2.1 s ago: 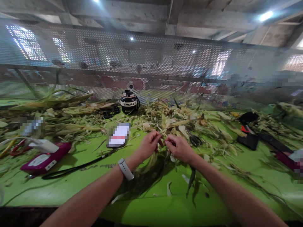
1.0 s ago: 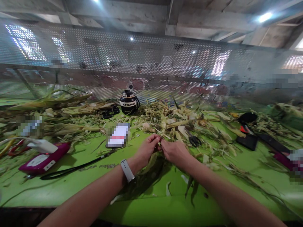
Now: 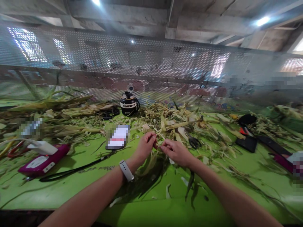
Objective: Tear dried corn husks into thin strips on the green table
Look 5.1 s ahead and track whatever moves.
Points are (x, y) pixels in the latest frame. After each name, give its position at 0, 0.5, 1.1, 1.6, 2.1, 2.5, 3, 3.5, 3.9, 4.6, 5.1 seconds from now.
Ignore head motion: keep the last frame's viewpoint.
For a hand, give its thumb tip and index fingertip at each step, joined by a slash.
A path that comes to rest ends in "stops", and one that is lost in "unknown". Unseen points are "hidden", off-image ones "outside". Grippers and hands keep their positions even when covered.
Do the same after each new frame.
thin corn husk strip: (158, 144) (159, 143) (160, 142) (160, 142) (158, 143) (159, 143) (158, 143) (160, 143) (169, 138) (172, 137) (189, 122)
left hand: (158, 136)/(157, 141) (158, 136)/(157, 139) (158, 134)/(156, 139) (157, 134)/(156, 138) (157, 135)/(157, 139) (158, 135)/(157, 140) (157, 135)/(157, 141) (157, 138)/(157, 143) (159, 146)/(164, 147) (161, 134)/(159, 139) (150, 142)/(155, 144)
right hand: (161, 148)/(163, 152) (164, 146)/(164, 149) (164, 142)/(166, 146) (162, 142)/(167, 146) (161, 147)/(158, 147) (161, 147)/(158, 148) (161, 147)/(158, 148) (163, 146)/(160, 147) (173, 138)/(173, 143) (170, 143)/(175, 145) (189, 122)/(190, 124)

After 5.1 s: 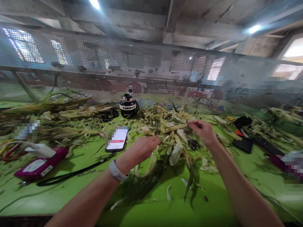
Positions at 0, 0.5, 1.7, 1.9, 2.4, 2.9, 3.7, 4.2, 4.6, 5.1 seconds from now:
pale green corn husk piece: hidden (169, 149) (170, 147) (167, 145) (161, 143) (160, 142) (160, 144) (160, 144) (159, 142) (160, 145)
left hand: (150, 144)/(155, 146) (147, 131)/(149, 133) (168, 149)/(163, 154) (165, 144)/(162, 147) (161, 137)/(159, 141) (159, 137)/(158, 144) (158, 139)/(159, 144) (158, 138)/(159, 143) (160, 137)/(159, 139) (163, 139)/(163, 141)
right hand: (189, 124)/(189, 125) (175, 150)/(174, 149) (173, 138)/(170, 139) (169, 143)/(171, 147) (161, 145)/(163, 150) (161, 142)/(161, 146) (161, 144)/(160, 147) (162, 144)/(160, 149) (162, 147)/(160, 144) (161, 147)/(159, 149)

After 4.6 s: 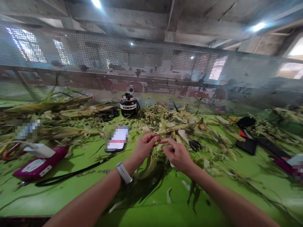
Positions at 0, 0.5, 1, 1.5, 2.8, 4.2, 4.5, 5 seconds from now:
pale green corn husk piece: (159, 143) (161, 146) (162, 143) (169, 146) (171, 151) (169, 152) stops
left hand: (160, 138)/(160, 139) (163, 140)/(164, 142) (161, 141)/(160, 139) (164, 151)/(169, 148) (171, 153)/(167, 155) (169, 155)/(166, 156) (170, 161)/(166, 160) (172, 157)/(164, 163)
right hand: (162, 148)/(160, 144) (161, 148)/(160, 150) (164, 144)/(167, 147) (169, 140)/(172, 142) (173, 144)/(173, 144) (168, 146)/(174, 148) (166, 147)/(175, 150) (164, 143)/(168, 145)

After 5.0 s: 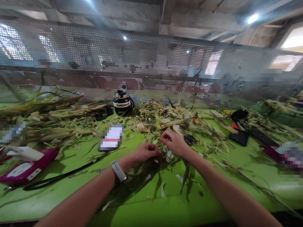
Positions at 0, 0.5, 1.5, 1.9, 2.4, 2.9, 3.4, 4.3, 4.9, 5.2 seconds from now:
left hand: (165, 152)/(159, 159) (162, 154)/(159, 155) (160, 157)/(159, 155) (157, 157)/(158, 155) (156, 156)/(159, 156) (154, 156)/(157, 158) (154, 152)/(157, 153) (156, 149)/(158, 150) (156, 150)/(157, 150) (158, 152)/(161, 150)
right hand: (159, 138)/(162, 141) (167, 154)/(163, 152) (164, 158)/(160, 154) (163, 159)/(160, 154) (164, 159)/(159, 154) (164, 159)/(159, 155) (163, 155)/(161, 153) (161, 147)/(160, 146) (165, 151)/(162, 154) (165, 149)/(163, 152)

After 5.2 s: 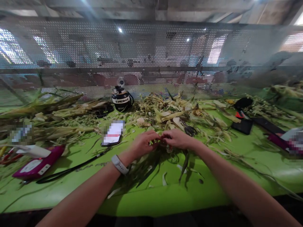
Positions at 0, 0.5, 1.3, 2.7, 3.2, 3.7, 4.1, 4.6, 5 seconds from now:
pale green corn husk piece: (160, 140) (161, 141) (163, 139) (160, 137) (162, 137) (160, 136) (160, 136) (159, 132) (160, 135)
left hand: (158, 144)/(161, 142) (161, 147)/(162, 146) (160, 143)/(156, 145) (159, 136)/(155, 138) (161, 138)/(159, 140) (160, 134)/(157, 133) (158, 133)/(155, 127) (157, 131)/(155, 131) (160, 135)/(158, 134)
right hand: (165, 141)/(163, 144) (165, 142)/(163, 145) (167, 137)/(166, 137) (164, 138)/(164, 139) (162, 133)/(163, 135) (161, 133)/(162, 134) (161, 133)/(160, 133) (160, 131)/(162, 133) (162, 131)/(167, 133)

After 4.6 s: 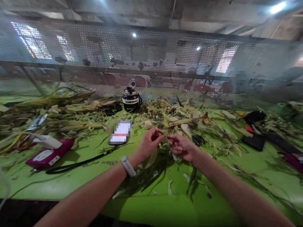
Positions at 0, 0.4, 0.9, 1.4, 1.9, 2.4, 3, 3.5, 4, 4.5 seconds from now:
pale green corn husk piece: (167, 137) (169, 140) (166, 143) (167, 146) (167, 145) (166, 150) (166, 151) (168, 145) (167, 139) (167, 139)
left hand: (166, 136)/(163, 135) (169, 141)/(166, 139) (167, 142)/(163, 140) (166, 149)/(167, 144) (166, 146)/(165, 142) (167, 150)/(166, 147) (167, 151)/(166, 145) (167, 148)/(165, 141) (165, 145)/(168, 137) (164, 142)/(168, 136)
right hand: (169, 137)/(170, 139) (170, 136)/(175, 140) (167, 143)/(168, 145) (169, 145)/(168, 146) (168, 143)/(169, 144) (167, 155)/(167, 155) (168, 153)/(167, 152) (169, 150)/(167, 148) (170, 144)/(169, 147) (170, 145)/(169, 147)

